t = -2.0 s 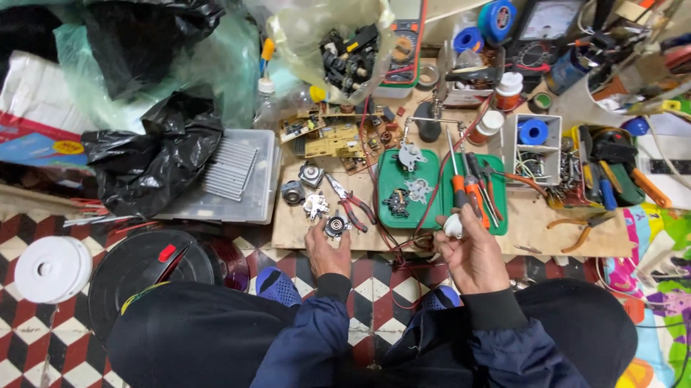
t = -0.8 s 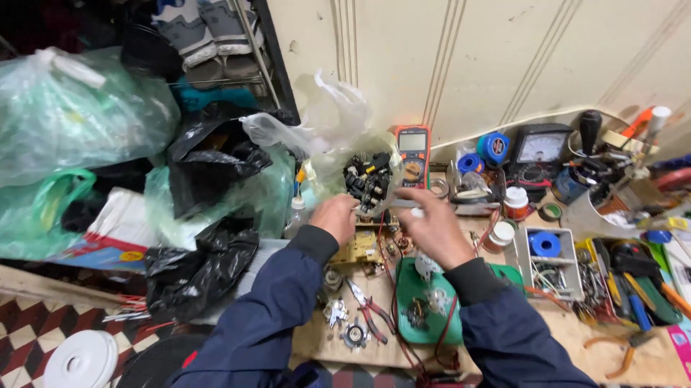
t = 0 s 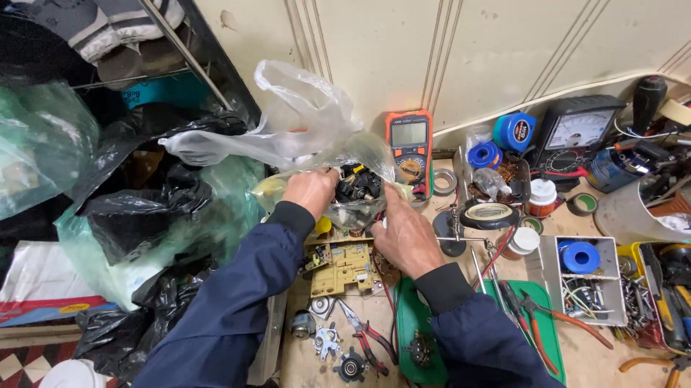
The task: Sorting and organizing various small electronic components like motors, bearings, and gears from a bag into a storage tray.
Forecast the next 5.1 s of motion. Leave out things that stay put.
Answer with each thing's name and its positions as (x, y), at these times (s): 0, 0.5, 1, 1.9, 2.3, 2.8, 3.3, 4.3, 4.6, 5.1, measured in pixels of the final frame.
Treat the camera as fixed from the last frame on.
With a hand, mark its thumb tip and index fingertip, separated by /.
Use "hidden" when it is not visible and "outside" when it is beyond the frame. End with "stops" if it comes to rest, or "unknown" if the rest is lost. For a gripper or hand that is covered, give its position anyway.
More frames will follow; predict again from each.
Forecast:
white round kettle connector: (391, 234) (387, 224) (398, 223) outside outside outside stops
black round kettle connector: hidden hidden (344, 199) outside outside (339, 383) (332, 384) (335, 375) (333, 377) (341, 384)
clear plastic bag of parts: (343, 185) (347, 181) (332, 181) (312, 228) stops
left hand: (326, 183)/(332, 177) (329, 177)/(333, 169) (350, 212)/(339, 188) outside/(352, 364) outside/(344, 367) outside/(345, 374) (313, 384)/(348, 386) (317, 380)/(356, 375) (315, 379)/(355, 376) (319, 387)/(351, 383)
right hand: (383, 224)/(388, 185) (387, 226)/(389, 186) (374, 229)/(377, 202) outside/(378, 383) outside outside/(398, 369) outside/(404, 365) outside/(405, 367) outside/(406, 367) outside/(406, 365)

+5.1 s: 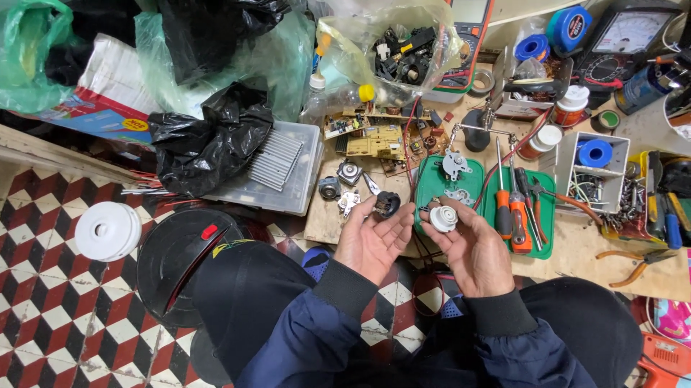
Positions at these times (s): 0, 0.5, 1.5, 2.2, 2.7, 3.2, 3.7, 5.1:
white round kettle connector: (444, 218) (439, 215) (439, 217) (436, 220) (437, 221) (511, 237) hidden (491, 236)
black round kettle connector: (387, 203) (397, 210) (402, 213) (401, 213) (400, 212) (381, 210) (370, 210) (414, 220)
kettle thermostat with grey metal plate: (455, 164) (455, 164) (455, 164) (455, 164) (455, 164) (455, 164) (457, 163) (453, 195)
left hand: (370, 200)/(393, 206) (406, 220)/(392, 194) (408, 226)/(399, 197) (407, 227)/(398, 199) (407, 225)/(394, 196) (380, 210)/(376, 197) (364, 210)/(365, 198) (448, 217)/(436, 190)
right hand: (461, 212)/(444, 197) (456, 214)/(444, 197) (456, 216)/(441, 199) (454, 217)/(441, 202) (457, 216)/(441, 205) (520, 198)/(513, 215) (446, 180)/(473, 150) (469, 204)/(467, 192)

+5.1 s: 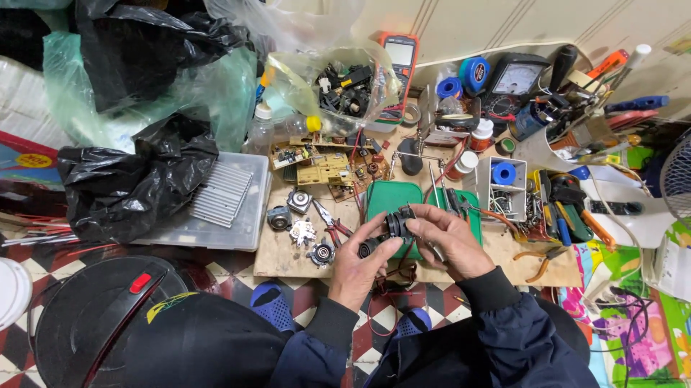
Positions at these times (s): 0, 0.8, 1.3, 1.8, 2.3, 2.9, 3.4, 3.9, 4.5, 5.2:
white round kettle connector: (436, 253) (435, 262) (433, 264) (434, 265) (435, 266) (440, 266) hidden hidden hidden (478, 241)
black round kettle connector: (367, 248) (366, 253) (364, 253) (363, 255) (361, 254) (372, 255) (374, 254) (377, 251) (367, 235) (372, 231)
kettle thermostat with grey metal plate: (403, 221) (402, 233) (402, 233) (399, 234) (399, 233) (413, 235) (417, 239) (419, 239) (461, 214) (470, 204)
black round kettle connector: (391, 224) (390, 234) (389, 234) (388, 235) (386, 234) (398, 235) (403, 238) (404, 235) (388, 216) (393, 192)
left hand: (400, 242)/(383, 216) (397, 250)/(381, 230) (395, 251)/(381, 231) (397, 255)/(381, 231) (393, 252)/(377, 227) (404, 252)/(389, 225) (404, 254)/(393, 231) (401, 245)/(394, 234) (377, 212)/(377, 211) (386, 180)/(376, 180)
right hand: (414, 226)/(409, 214) (413, 235)/(408, 223) (411, 237)/(406, 223) (408, 239)/(404, 226) (412, 233)/(404, 219) (422, 228)/(410, 222) (423, 232)/(413, 227) (425, 238)/(417, 226) (465, 208)/(460, 201) (475, 199)/(466, 197)

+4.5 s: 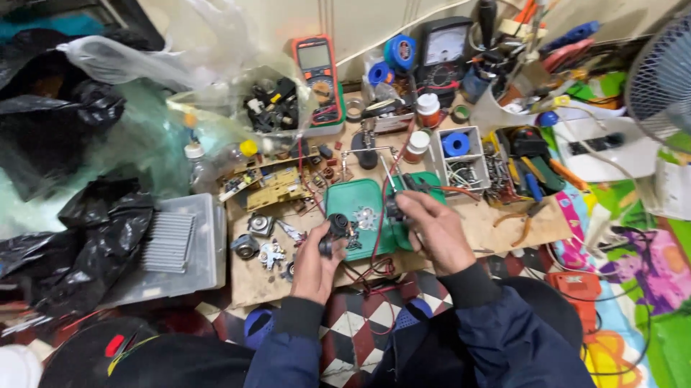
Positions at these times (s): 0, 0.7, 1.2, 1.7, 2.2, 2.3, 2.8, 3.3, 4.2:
white round kettle connector: hidden (426, 229) (412, 253) (395, 283) (394, 285) (393, 285) (395, 289) (389, 278) (379, 259)
black round kettle connector: (326, 247) (325, 244) (324, 242) (337, 258) (339, 261) (338, 261) (338, 267) (332, 257) (322, 247)
kettle thermostat with grey metal plate: (395, 209) (401, 199) (382, 220) (356, 252) (353, 257) (354, 257) (354, 263) (342, 249) (336, 242)
black round kettle connector: (339, 224) (350, 197) (342, 199) stops
left hand: (329, 222)/(333, 220) (341, 186)/(334, 188) (320, 245)/(318, 217) (350, 275)/(333, 238) (357, 278)/(336, 244) (357, 280)/(336, 247) (355, 285)/(339, 253) (346, 270)/(333, 245) (329, 265)/(315, 238)
right hand: (403, 200)/(403, 193) (410, 190)/(409, 186) (390, 213)/(391, 204) (370, 247)/(363, 236) (368, 254)/(359, 242) (367, 256)/(357, 243) (367, 263)/(359, 248) (356, 260)/(351, 243) (352, 235)/(345, 228)

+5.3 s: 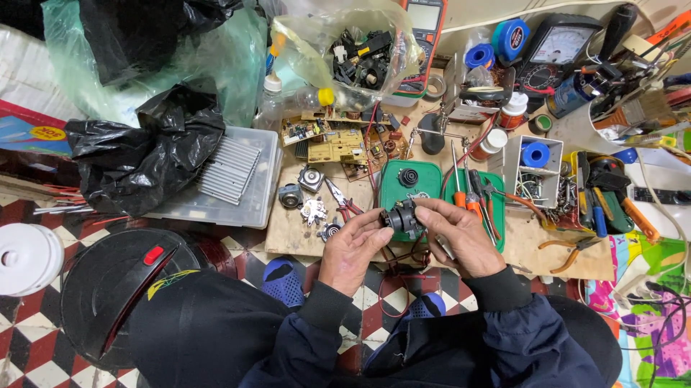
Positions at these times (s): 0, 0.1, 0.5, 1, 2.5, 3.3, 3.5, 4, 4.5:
white round kettle connector: (445, 248) (444, 248) hidden hidden (421, 273) stops
black round kettle connector: (391, 219) (391, 219) (392, 221) (383, 219) (404, 238) (408, 241) stops
kettle thermostat with grey metal plate: (407, 217) (406, 217) (403, 222) (398, 217) (411, 240) stops
left hand: (390, 234)/(380, 212) (391, 234)/(380, 211) (395, 240)/(385, 213) (374, 224)/(381, 210) (414, 256)/(399, 215) (415, 258)/(402, 217) (415, 258)/(403, 219) (415, 259)/(404, 221) (418, 260)/(408, 223)
right hand: (424, 211)/(414, 201) (422, 212)/(413, 202) (417, 219)/(408, 210) (420, 218)/(408, 205) (432, 220)/(407, 258) (432, 227)/(414, 254) (430, 228)/(412, 255) (426, 230)/(401, 238) (422, 235)/(396, 243)

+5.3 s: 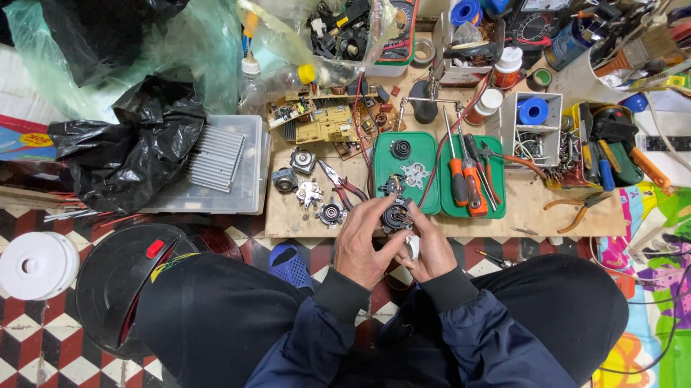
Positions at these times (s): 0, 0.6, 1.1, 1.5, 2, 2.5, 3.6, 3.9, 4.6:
left hand: (409, 234)/(394, 196) (405, 233)/(396, 200) (404, 235)/(392, 204) (403, 235)/(392, 205) (404, 235)/(391, 210) (412, 237)/(393, 208) (413, 238)/(394, 210) (415, 240)/(395, 210) (408, 235)/(389, 208)
right hand: (413, 211)/(400, 208) (409, 211)/(396, 217) (411, 210)/(401, 219) (410, 211)/(399, 220) (409, 212)/(392, 219) (412, 210)/(390, 231) stops

